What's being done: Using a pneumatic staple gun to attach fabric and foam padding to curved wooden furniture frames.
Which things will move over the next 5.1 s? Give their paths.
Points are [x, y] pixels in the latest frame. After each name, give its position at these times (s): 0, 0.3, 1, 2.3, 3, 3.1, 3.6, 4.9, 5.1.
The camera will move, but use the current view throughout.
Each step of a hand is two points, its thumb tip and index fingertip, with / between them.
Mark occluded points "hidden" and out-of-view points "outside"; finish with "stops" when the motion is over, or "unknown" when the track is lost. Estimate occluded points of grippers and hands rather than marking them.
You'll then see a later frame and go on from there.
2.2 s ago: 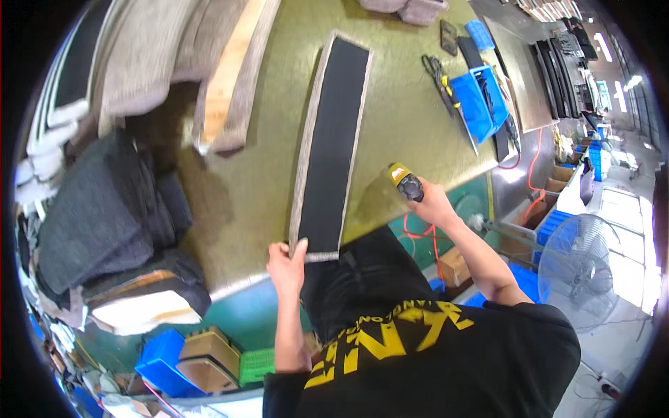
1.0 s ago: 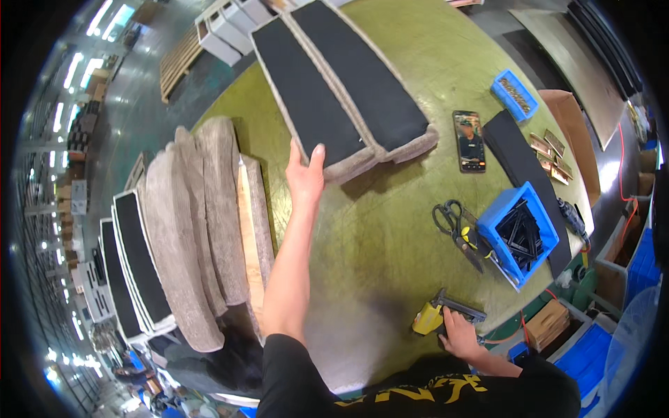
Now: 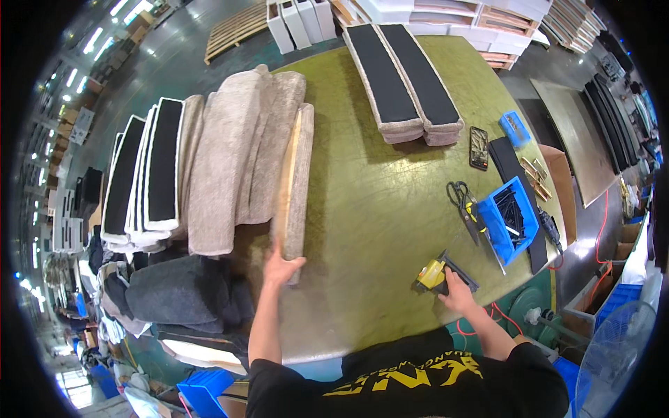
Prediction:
fabric-wrapped curved wooden board: [294, 186] [332, 241] [350, 298] [356, 311] [376, 287] [390, 288] [376, 275] [323, 287] [321, 278]
left hand: [305, 261]/[276, 238] [337, 334]/[312, 305] [314, 367]/[295, 346] [296, 373]/[295, 373] [338, 377]/[325, 369] [353, 381]/[345, 370] [379, 311]/[361, 279] [332, 200]/[324, 187] [341, 218]/[332, 199]
right hand: [439, 298]/[448, 268] [441, 292]/[446, 263] [405, 268]/[407, 261] [404, 242]/[409, 234] [403, 240]/[402, 236] [401, 258]/[395, 259] [379, 246]/[375, 252] [350, 208]/[349, 208] [347, 203]/[347, 204]

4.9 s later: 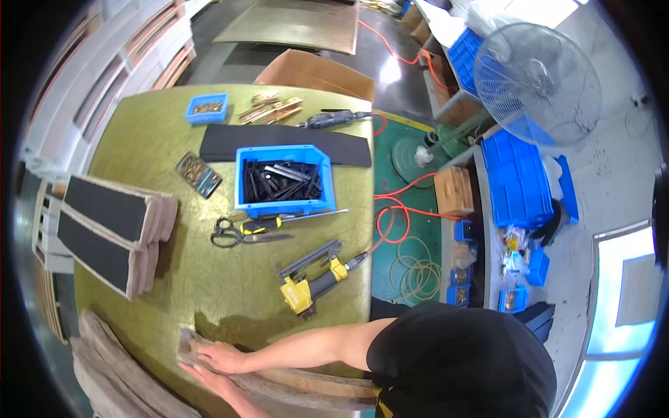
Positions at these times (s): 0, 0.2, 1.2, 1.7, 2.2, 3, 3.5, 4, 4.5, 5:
yellow pneumatic staple gun: [310, 282] [310, 282] [273, 312] [213, 355] [224, 355] [239, 343] [246, 337] [246, 337] [245, 335] [240, 323]
fabric-wrapped curved wooden board: [287, 385] [281, 385] [284, 376] [285, 378] [286, 381] [269, 395] [265, 390] [269, 388] [275, 390] [289, 383]
left hand: [193, 364]/[181, 360] [209, 370]/[191, 365] [236, 377]/[219, 373] unknown
right hand: [202, 357]/[203, 356] [197, 357]/[199, 355] [293, 324]/[290, 311] [233, 357]/[227, 346] [243, 358]/[236, 347] [258, 349]/[237, 341] [278, 393]/[285, 392] [253, 382]/[265, 379] [262, 331]/[243, 325] [256, 329]/[250, 319]

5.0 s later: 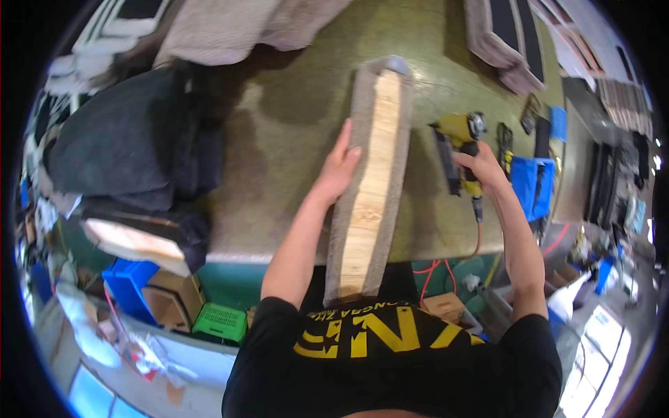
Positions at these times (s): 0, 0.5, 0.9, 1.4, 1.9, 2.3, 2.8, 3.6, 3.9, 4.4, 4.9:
yellow pneumatic staple gun: [460, 144] [404, 135] [403, 149] [402, 169] [429, 158] [443, 155] [443, 155] [440, 147] [439, 147] [406, 165] [396, 194]
fabric-wrapped curved wooden board: [371, 183] [374, 190] [373, 190] [377, 195] [376, 180] [395, 168] [389, 168] [367, 180] [371, 187] [373, 194] [373, 195]
left hand: [359, 151]/[350, 124] [371, 164]/[354, 125] [346, 154]/[356, 148] [365, 188]/[348, 155] [364, 214]/[354, 183] [384, 236]/[372, 201] [367, 233]/[360, 204] [339, 184]/[334, 158] [342, 190]/[335, 163] [356, 199]/[342, 163] [364, 213]/[345, 167]
right hand: [454, 160]/[456, 153] [414, 159]/[422, 150] [417, 177]/[423, 170] [415, 192]/[419, 180] [429, 186]/[433, 174] [393, 213]/[387, 214] [387, 204]/[379, 215] [424, 175]/[443, 149] [436, 167]/[451, 140] [414, 196]/[416, 188] [410, 221]/[410, 208]

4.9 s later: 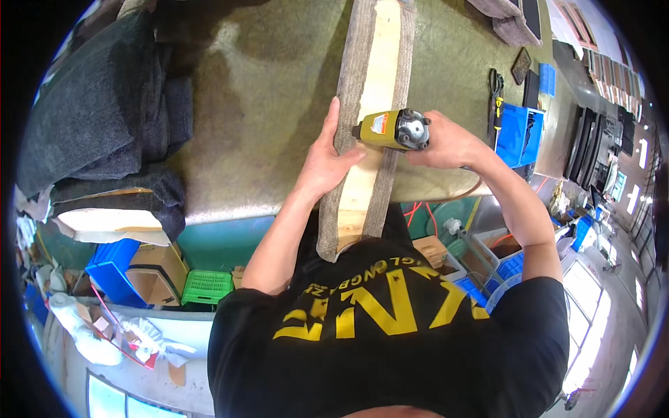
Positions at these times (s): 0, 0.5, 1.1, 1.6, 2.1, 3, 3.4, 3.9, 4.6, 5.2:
yellow pneumatic staple gun: [393, 130] [392, 154] [388, 172] [380, 216] [369, 234] [441, 130] [441, 130] [441, 130] [441, 130] [454, 112]
fabric-wrapped curved wooden board: [368, 131] [370, 128] [372, 134] [372, 135] [372, 120] [351, 61] [363, 121] [373, 115] [357, 109] [358, 114]
left hand: [359, 150]/[335, 103] [348, 174]/[326, 131] [338, 192]/[324, 159] [354, 216]/[327, 157] [334, 192]/[326, 164] [348, 189]/[288, 100] [368, 147]/[345, 97] [376, 150]/[349, 103] [353, 50]/[342, 20] [354, 55]/[344, 27]
right hand: [412, 157]/[409, 144] [408, 179]/[405, 164] [401, 200]/[397, 185] [398, 230]/[393, 215] [397, 245]/[392, 227] [384, 63]/[359, 65] [386, 80]/[381, 79] [397, 55]/[388, 64] [421, 118]/[439, 103] [448, 123]/[447, 92]

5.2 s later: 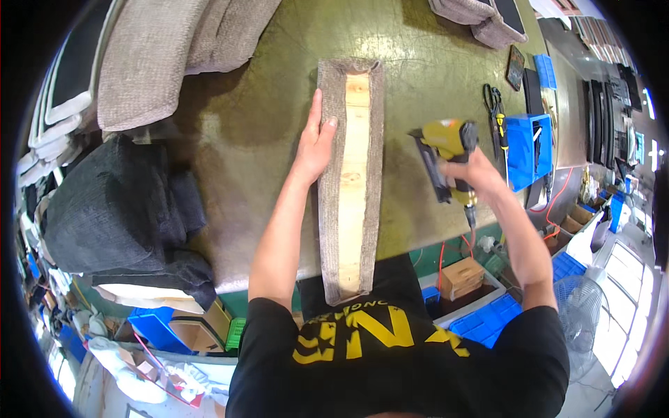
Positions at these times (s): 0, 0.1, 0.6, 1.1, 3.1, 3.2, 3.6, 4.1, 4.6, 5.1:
yellow pneumatic staple gun: [447, 155] [429, 130] [380, 98] [378, 142] [422, 124] [424, 125] [378, 136] [371, 176] [377, 158] [376, 216]
fabric-wrapped curved wooden board: [351, 180] [352, 180] [353, 177] [352, 179] [344, 178] [344, 178] [351, 187] [352, 195] [359, 193] [358, 189]
left hand: [333, 121]/[317, 91] [335, 121]/[316, 90] [349, 130]/[320, 94] [360, 146]/[317, 93] [316, 167]/[301, 142] [318, 169]/[302, 144] [335, 180]/[311, 147] [350, 195]/[314, 150] [333, 211]/[337, 197] [351, 224]/[321, 183]
right hand: [443, 170]/[437, 134] [431, 154]/[418, 127] [396, 118]/[399, 108] [391, 157]/[382, 144] [421, 149]/[432, 116] [423, 147]/[433, 117] [394, 164]/[400, 153] [394, 196]/[395, 181] [393, 187]/[392, 171] [399, 231]/[387, 215]

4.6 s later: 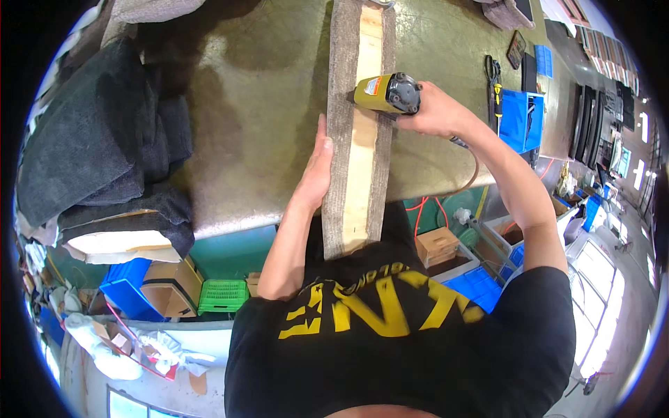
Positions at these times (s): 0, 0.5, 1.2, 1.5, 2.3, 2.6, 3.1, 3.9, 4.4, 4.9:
yellow pneumatic staple gun: [388, 94] [384, 147] [390, 166] [385, 186] [380, 221] [379, 222] [372, 240] [403, 94] [403, 94] [426, 100]
fabric-wrapped curved wooden board: [361, 131] [363, 124] [366, 120] [365, 121] [365, 129] [364, 132] [368, 117] [366, 117] [363, 117] [351, 121]
left hand: [334, 145]/[336, 135] [352, 159]/[325, 115] [348, 179]/[323, 141] [351, 188]/[330, 149] [350, 213]/[323, 166] [344, 222]/[329, 178] [345, 228]/[327, 169] [279, 149]/[264, 139] [313, 150]/[284, 133] [319, 148]/[289, 132]
right hand: [401, 123]/[399, 110] [406, 164]/[393, 149] [407, 182]/[398, 164] [400, 200]/[389, 179] [401, 227]/[393, 213] [395, 232]/[385, 215] [394, 245]/[384, 227] [305, 146]/[287, 131] [390, 128]/[388, 100] [418, 114]/[419, 103]

